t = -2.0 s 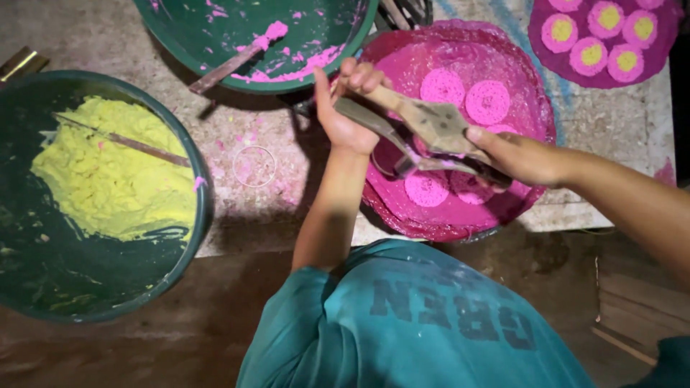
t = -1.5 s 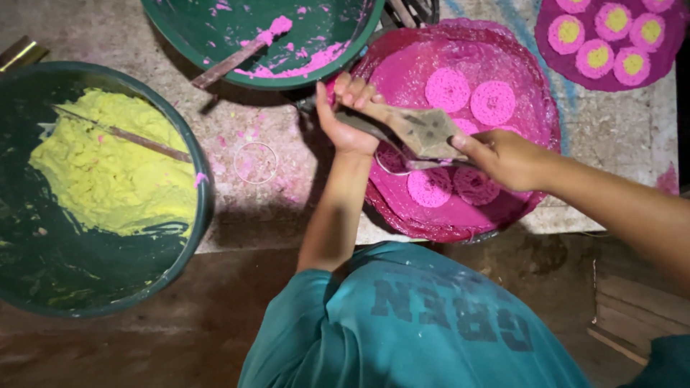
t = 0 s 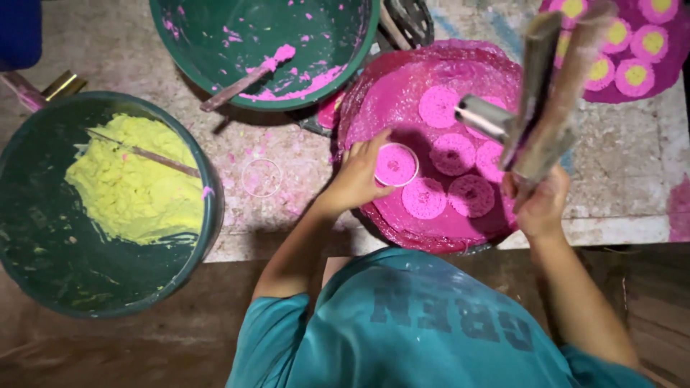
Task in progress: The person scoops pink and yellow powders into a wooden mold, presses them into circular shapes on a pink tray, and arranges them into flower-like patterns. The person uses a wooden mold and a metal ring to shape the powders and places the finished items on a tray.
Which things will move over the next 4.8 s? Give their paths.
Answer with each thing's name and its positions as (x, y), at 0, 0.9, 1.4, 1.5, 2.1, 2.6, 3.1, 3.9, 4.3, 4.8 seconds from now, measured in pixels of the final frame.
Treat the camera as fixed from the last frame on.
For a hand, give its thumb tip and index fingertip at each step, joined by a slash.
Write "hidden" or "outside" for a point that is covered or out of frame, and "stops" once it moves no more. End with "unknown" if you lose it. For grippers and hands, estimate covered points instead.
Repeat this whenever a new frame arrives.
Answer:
wooden press with silver tube (pink dough): (534, 113) (442, 307) (431, 371) (400, 348) (143, 26) outside outside (87, 4) outside outside
wooden spatula with pink dough: (246, 81) (246, 81) (246, 81) (246, 81) (246, 81) (243, 24) (303, 72) (244, 131) (281, 87) (254, 138)
thin white ring: (395, 165) (396, 110) stops
left hand: (394, 189)/(385, 127) (485, 319)/(488, 297) (405, 356)/(418, 338) (339, 316)/(348, 294) (175, 82)/(186, 70) outside/(169, 0) (112, 26)/(105, 6) (126, 31)/(112, 19) (136, 31)/(131, 21) (139, 28)/(139, 22)
right hand: (555, 192)/(518, 171) (515, 336)/(541, 285) outside/(510, 358) (510, 377)/(499, 338) (243, 34)/(234, 17) (296, 45)/(290, 25) (340, 89)/(342, 85) (274, 156)/(259, 137) (320, 114)/(302, 90) (288, 164)/(270, 145)

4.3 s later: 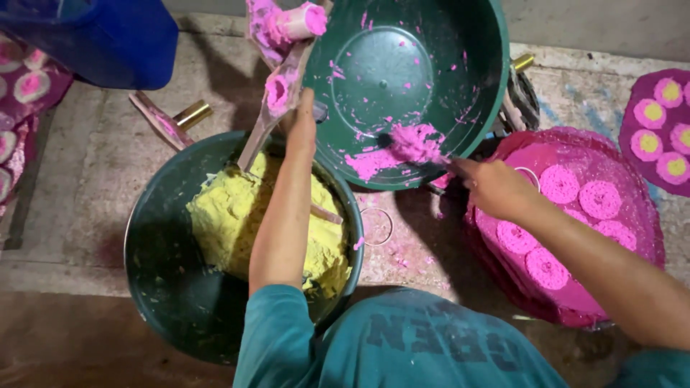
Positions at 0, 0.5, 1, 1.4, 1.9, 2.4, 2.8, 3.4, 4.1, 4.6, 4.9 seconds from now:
wooden press with silver tube (pink dough): (282, 65) (286, 65) (309, 47) (414, 134) (373, 96) (426, 98) (441, 144) (464, 203) (427, 180) (433, 173) (412, 155)
wooden spatula with pink dough: (437, 157) (389, 195) (461, 124) (514, 136) (479, 140) (483, 156) (514, 201) (579, 238) (608, 229) (580, 219) (446, 190)
left hand: (308, 93)/(299, 84) (311, 91)/(306, 86) (327, 79)/(324, 75) (414, 150)/(406, 127) (385, 128)/(377, 114) (428, 137)/(428, 110) (443, 171)/(439, 134) (464, 218)/(468, 208) (435, 212)/(431, 196) (434, 192)/(429, 185) (427, 182)/(403, 154)
right hand: (467, 185)/(450, 162) (417, 223)/(399, 203) (518, 169)/(496, 146) (547, 152)/(527, 130) (532, 181)/(526, 155) (499, 200)/(500, 163) (558, 219)/(540, 205) (522, 248)/(520, 233) (582, 249)/(553, 219) (551, 241)/(529, 218) (500, 228)/(476, 191)

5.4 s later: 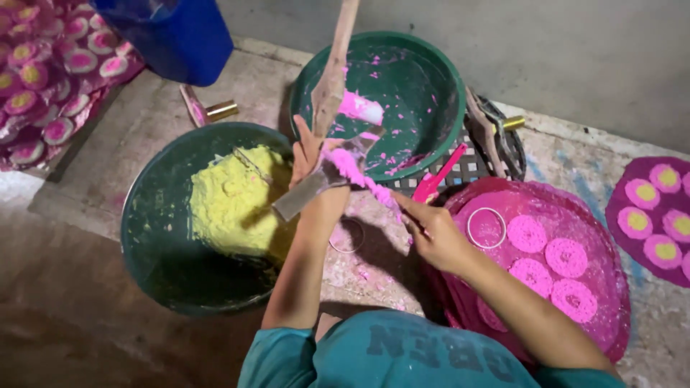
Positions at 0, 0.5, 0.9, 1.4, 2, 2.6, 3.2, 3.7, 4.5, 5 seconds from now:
wooden press with silver tube (pink dough): (332, 135) (306, 146) (497, 245) (484, 299) (605, 327) (603, 309) (517, 289) (516, 268) (506, 253) (506, 262)
wooden spatula with pink dough: (377, 192) (380, 162) (366, 150) stops
large round pink tray: (528, 272) (528, 272) (528, 272) (528, 272) (521, 261) (528, 262) (533, 257) stops
left hand: (356, 159)/(341, 144) (332, 184)/(321, 157) (448, 268)/(457, 237) (508, 309)/(496, 301) (478, 195)/(457, 168) (446, 235)/(446, 224) (480, 188)/(525, 181) (464, 181)/(480, 175) (463, 169)/(476, 171) (463, 184)/(478, 184)
right hand: (405, 218)/(392, 191) (383, 162)/(384, 136) (601, 221)/(525, 180) (521, 323)/(561, 284) outside/(578, 348) (592, 367)/(573, 323) (578, 322)/(521, 330) (573, 282)/(542, 299) (543, 268)/(531, 291) (549, 279)/(542, 314)

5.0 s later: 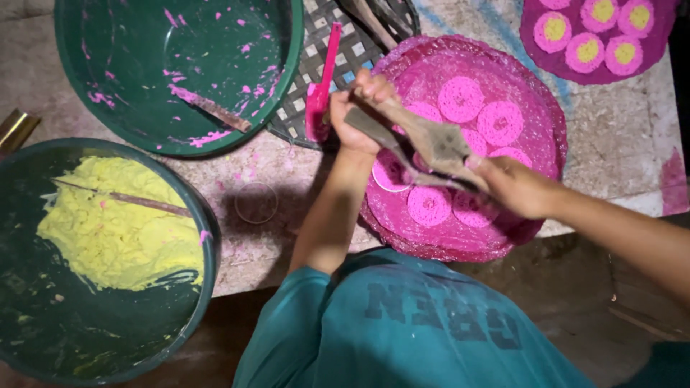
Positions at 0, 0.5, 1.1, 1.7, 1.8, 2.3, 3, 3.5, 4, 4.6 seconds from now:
wooden press with silver tube (pink dough): (429, 149) (520, 119) outside outside outside stops
wooden press with brass tube (yellow dough): (369, 19) (369, 19) (369, 19) (369, 19) (369, 19) outside (465, 182) (495, 200) (517, 204) (547, 213)
thin white ring: (392, 170) (397, 166) (330, 179) (290, 193) (290, 194) (295, 206) stops
left hand: (345, 91)/(362, 83) (394, 194)/(381, 125) (334, 202)/(297, 138) (303, 199)/(277, 161) (300, 198)/(276, 163) (292, 190)/(274, 162) (352, 55)/(367, 80) (355, 61)/(364, 86) (400, 92)/(406, 115) (410, 86)/(418, 103)
right hand: (474, 159)/(477, 191) (573, 171)/(511, 157) (510, 44)/(507, 43) outside outside outside (470, 138)/(476, 172) (458, 142)/(457, 158) (504, 176)/(506, 200) (506, 173)/(508, 184)

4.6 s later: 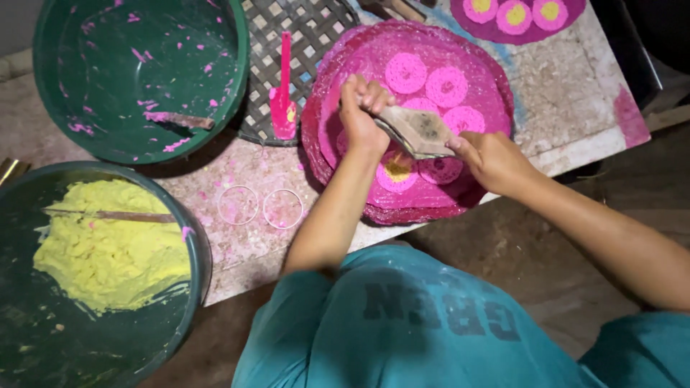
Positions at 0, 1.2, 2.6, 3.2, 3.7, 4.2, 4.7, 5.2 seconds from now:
wooden press with brass tube (yellow dough): (415, 135) (354, 325) (22, 330) (34, 345) outside (50, 285) (99, 242) (86, 239)
wooden spatula with yellow dough: (111, 216) (111, 216) (78, 189) (125, 268) (147, 292) (151, 220) (117, 261) (94, 265)
left hand: (352, 76)/(362, 90) outside/(441, 359) (80, 325)/(65, 325) (69, 336)/(18, 350) (31, 345)/outside (79, 292)/outside (130, 263)/(95, 239) (103, 248)/(49, 217)
right hand: (452, 139)/(462, 152) (436, 321)/(449, 255) (119, 201)/(102, 186) (103, 263)/(110, 257) (169, 284)/(167, 279) (163, 205)/(162, 213) (180, 256)/(140, 244) (141, 262)/(126, 246)

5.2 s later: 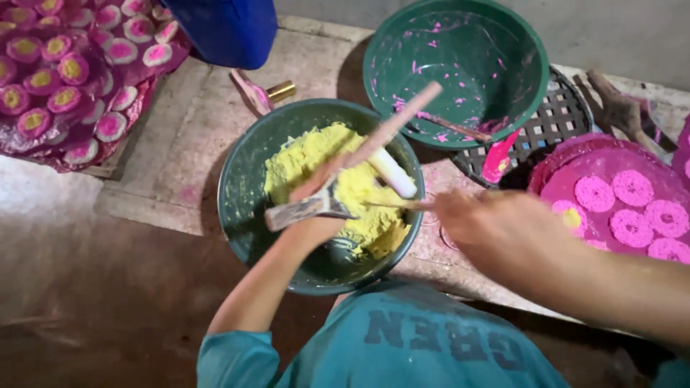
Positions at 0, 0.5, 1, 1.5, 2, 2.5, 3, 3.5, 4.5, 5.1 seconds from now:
wooden press with brass tube (yellow dough): (345, 181) (345, 168) (381, 167) (351, 101) (348, 99) (367, 92) (525, 244) (675, 331) outside outside
wooden spatula with yellow dough: (415, 205) (414, 192) (439, 195) (385, 140) (392, 142) (368, 186) stops
large round pink tray: (617, 216) (617, 216) (617, 216) (617, 216) (617, 216) (617, 216) (617, 216) (617, 216) (608, 251) (592, 237)
left hand: (365, 195)/(349, 154) (365, 174)/(344, 128) (386, 195)/(386, 137) (360, 127)/(335, 79) (367, 126)/(353, 80) (359, 143)/(364, 137) (518, 263)/(508, 236) (626, 332)/(638, 313) (529, 277)/(505, 241) (575, 160)/(551, 129)
right hand: (452, 223)/(444, 206) (461, 208)/(435, 180) (416, 199)/(416, 191) (416, 187)/(400, 132) (410, 170)/(405, 142) (419, 155)/(414, 122) (604, 269)/(599, 219) outside outside outside/(657, 312)

